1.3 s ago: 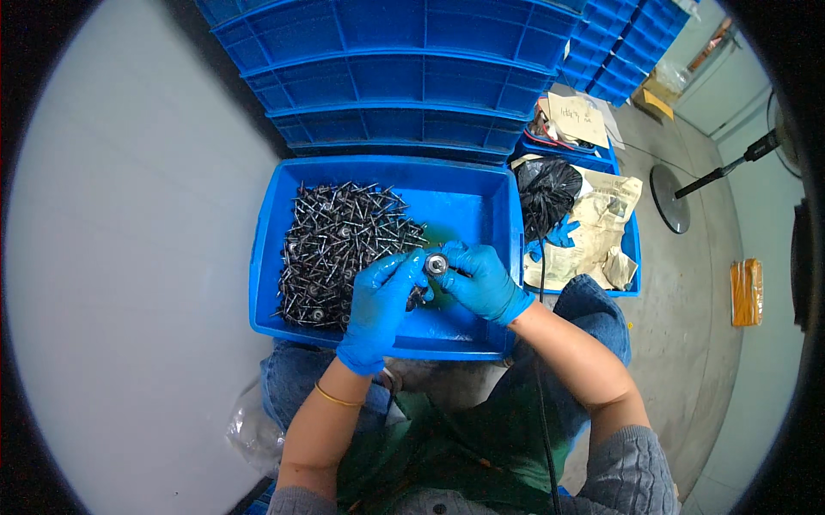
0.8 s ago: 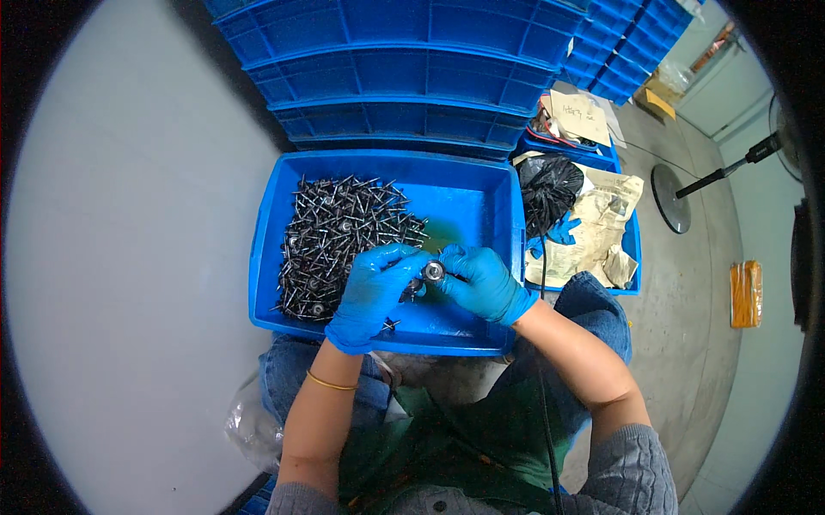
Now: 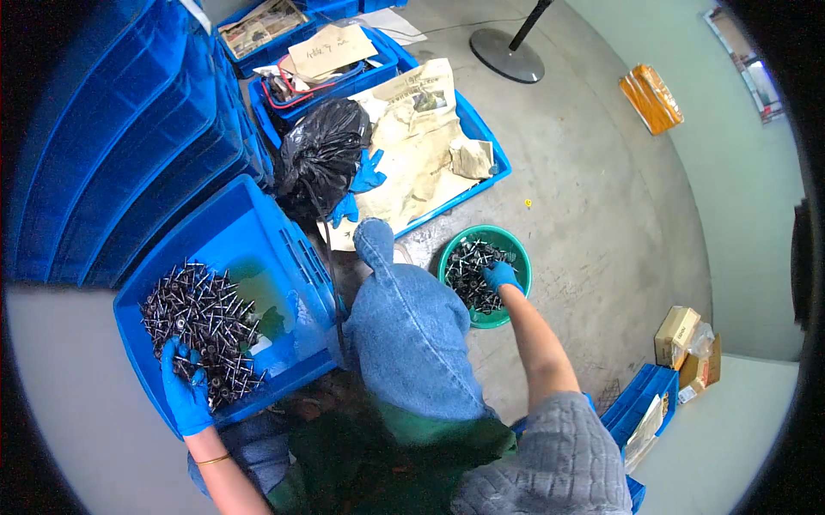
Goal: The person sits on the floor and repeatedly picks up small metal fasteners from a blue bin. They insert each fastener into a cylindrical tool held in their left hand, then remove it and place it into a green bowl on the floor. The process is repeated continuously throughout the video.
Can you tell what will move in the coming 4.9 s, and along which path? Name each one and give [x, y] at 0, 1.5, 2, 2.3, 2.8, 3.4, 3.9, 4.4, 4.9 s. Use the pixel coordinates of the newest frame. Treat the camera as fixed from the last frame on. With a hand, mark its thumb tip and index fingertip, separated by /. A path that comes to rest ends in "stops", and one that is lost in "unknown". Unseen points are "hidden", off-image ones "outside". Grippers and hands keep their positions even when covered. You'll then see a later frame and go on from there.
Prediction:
bunch of metal fasteners: [186, 368] [150, 383] [200, 378] [200, 381] [211, 364] [145, 391] [178, 373] [184, 375] [202, 383]
round metal fastener with shaft: hidden hidden [191, 345] [190, 340] [189, 323] hidden hidden hidden hidden
round metal fastener with shaft: hidden hidden hidden hidden hidden hidden [184, 333] [185, 340] [180, 354]
left hand: [171, 348]/[174, 339] [132, 369]/[134, 357] [187, 359]/[189, 340] [192, 355]/[185, 335] [189, 343]/[194, 333] [128, 386]/[126, 371] [187, 358]/[163, 335] [189, 355]/[180, 341] [204, 365]/[193, 340]
right hand: [486, 266]/[487, 267] [167, 290]/[173, 287] [201, 352]/[184, 340] [203, 348]/[188, 337] [175, 304]/[177, 313] [177, 296]/[183, 288] [181, 328]/[180, 340] [185, 332]/[189, 322] [177, 370]/[165, 349]

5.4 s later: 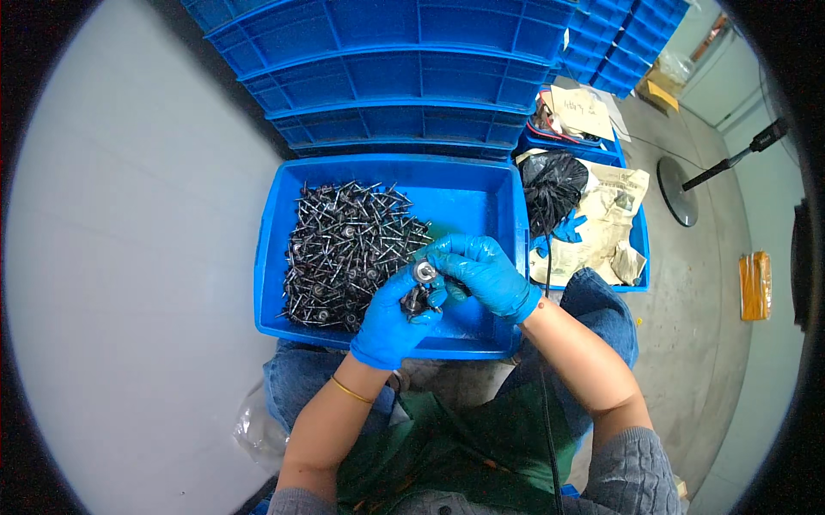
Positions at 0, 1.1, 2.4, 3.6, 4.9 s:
bunch of metal fasteners: [416, 300] [289, 260] [413, 304] [282, 268] [420, 306]
bunch of metal fasteners: [458, 286] hidden [462, 294] hidden [470, 274]
left hand: [430, 293]/[436, 275] [271, 236]/[276, 222] [416, 273]/[429, 265] [256, 247]/[270, 235] [416, 270]/[426, 257]
right hand: [434, 257]/[418, 259] [364, 206]/[379, 202] [441, 263]/[429, 278] [374, 207]/[382, 204] [442, 267]/[442, 253]

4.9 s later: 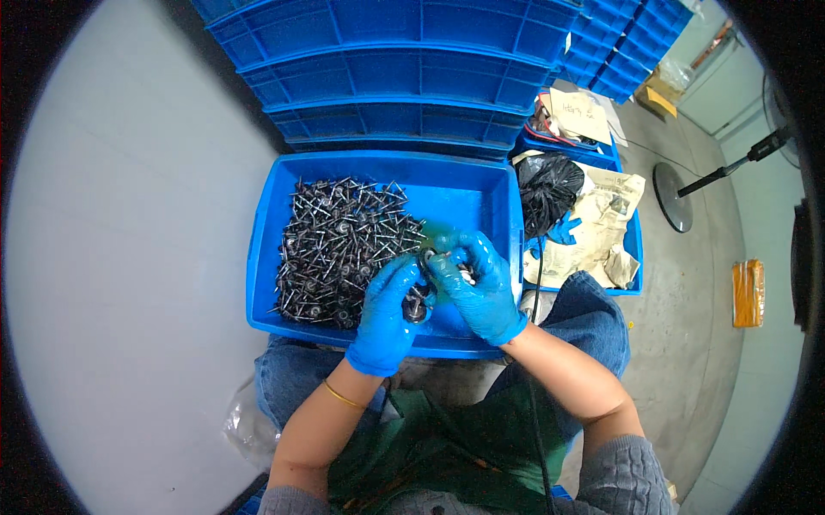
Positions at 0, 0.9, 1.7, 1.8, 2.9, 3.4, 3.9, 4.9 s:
bunch of metal fasteners: [415, 304] [411, 303] [307, 266] [306, 266] [411, 297] [404, 297] [408, 304] [317, 269]
bunch of metal fasteners: [467, 273] [454, 283] hidden hidden [448, 285] [457, 263] [458, 269] [457, 233]
round metal fastener with shaft: hidden hidden [393, 193] [393, 193] [425, 252] [415, 257] [419, 272] [303, 247]
left hand: [412, 267]/[423, 254] [408, 265]/[425, 260] [289, 236]/[300, 233] [286, 236]/[297, 234] [412, 265]/[415, 255] [407, 266]/[422, 254] [412, 276]/[424, 263] [293, 242]/[309, 240]
right hand: [438, 264]/[439, 251] [434, 262]/[417, 257] [402, 186]/[408, 190] [399, 187]/[406, 189] [445, 255]/[439, 248] [427, 269]/[422, 243] [427, 278]/[411, 262] [442, 203]/[428, 207]

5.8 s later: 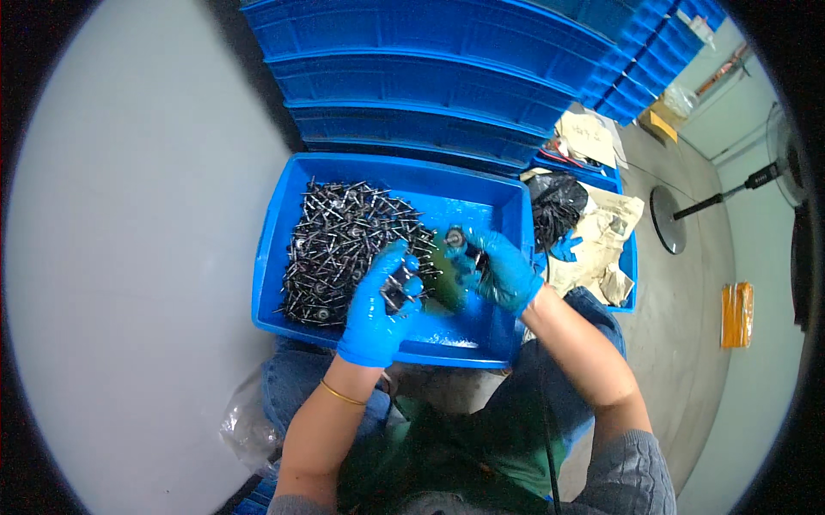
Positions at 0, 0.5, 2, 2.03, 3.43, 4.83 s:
bunch of metal fasteners: [397, 288] [427, 309] hidden hidden hidden hidden
bunch of metal fasteners: [478, 260] [489, 288] [479, 250] [481, 255] [470, 247] [480, 303]
round metal fastener with shaft: [455, 238] [473, 270] hidden hidden hidden hidden
left hand: [395, 257]/[400, 246] [434, 272]/[440, 260] [308, 382]/[304, 380] [306, 379]/[302, 378] [309, 222]/[313, 208] [463, 295]/[460, 262]
right hand: [469, 228]/[451, 233] [485, 257]/[462, 265] [472, 221]/[463, 221] [475, 230]/[466, 229] [460, 220]/[447, 216] [473, 270]/[454, 274]

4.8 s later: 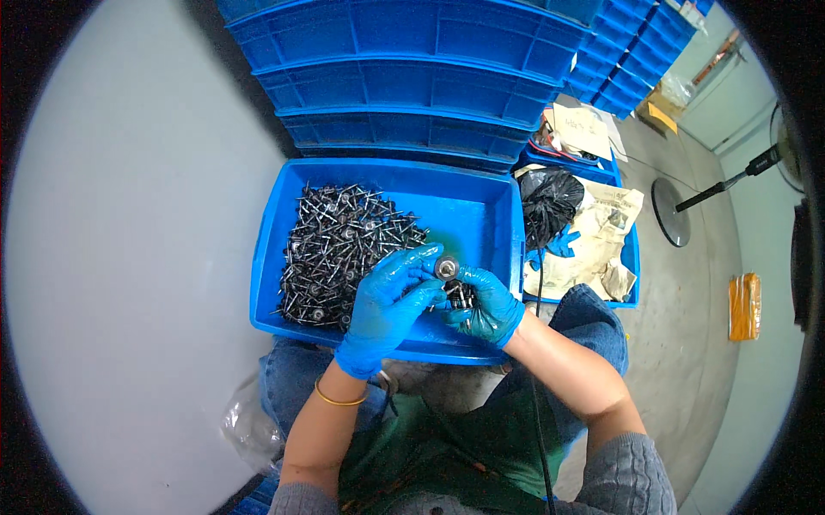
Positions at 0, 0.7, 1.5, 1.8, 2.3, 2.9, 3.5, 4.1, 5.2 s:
bunch of metal fasteners: [460, 296] [463, 266] [585, 248] [628, 359] hidden hidden hidden hidden hidden
round metal fastener with shaft: [446, 268] [426, 261] [424, 272] [429, 271] [414, 265] [426, 264] [395, 263] [410, 265] [375, 278]
left hand: [441, 288]/[437, 256] [411, 256]/[425, 262] [421, 259]/[432, 275] [422, 264]/[431, 274] [411, 265]/[421, 268] [424, 262]/[426, 266] [391, 259]/[402, 249] [405, 259]/[416, 258] [364, 251]/[366, 239]
right hand: [451, 264]/[433, 268] [430, 269]/[423, 250] [590, 221]/[569, 208] [636, 339]/[632, 331] [566, 360]/[561, 360] [670, 274]/[669, 262] [395, 270]/[385, 253] [417, 267]/[405, 254] [392, 206]/[394, 212]

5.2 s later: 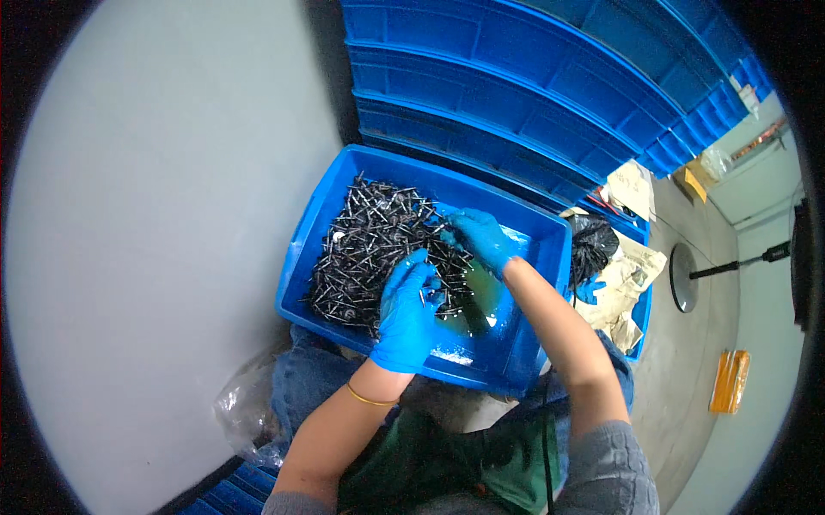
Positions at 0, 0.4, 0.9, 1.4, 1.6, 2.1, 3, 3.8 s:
round metal fastener with shaft: [429, 295] [442, 303] [462, 315] [469, 322] hidden hidden hidden hidden
round metal fastener with shaft: hidden [499, 289] [496, 302] [504, 304] [500, 296] [486, 295] [379, 278] hidden
round metal fastener with shaft: hidden hidden hidden hidden hidden hidden [446, 225] [491, 293]
left hand: [425, 266]/[427, 253] [488, 301]/[494, 282] [499, 320]/[485, 277] [498, 322]/[499, 289] [484, 307]/[487, 288] [479, 293]/[488, 303] [390, 256]/[388, 226] [486, 287]/[483, 281]
right hand: [449, 221]/[448, 227] [511, 285]/[498, 291] [506, 296]/[493, 298] [506, 293]/[490, 299] [513, 289]/[498, 292] [498, 308]/[489, 285] [449, 225]/[453, 223] [501, 281]/[488, 294]

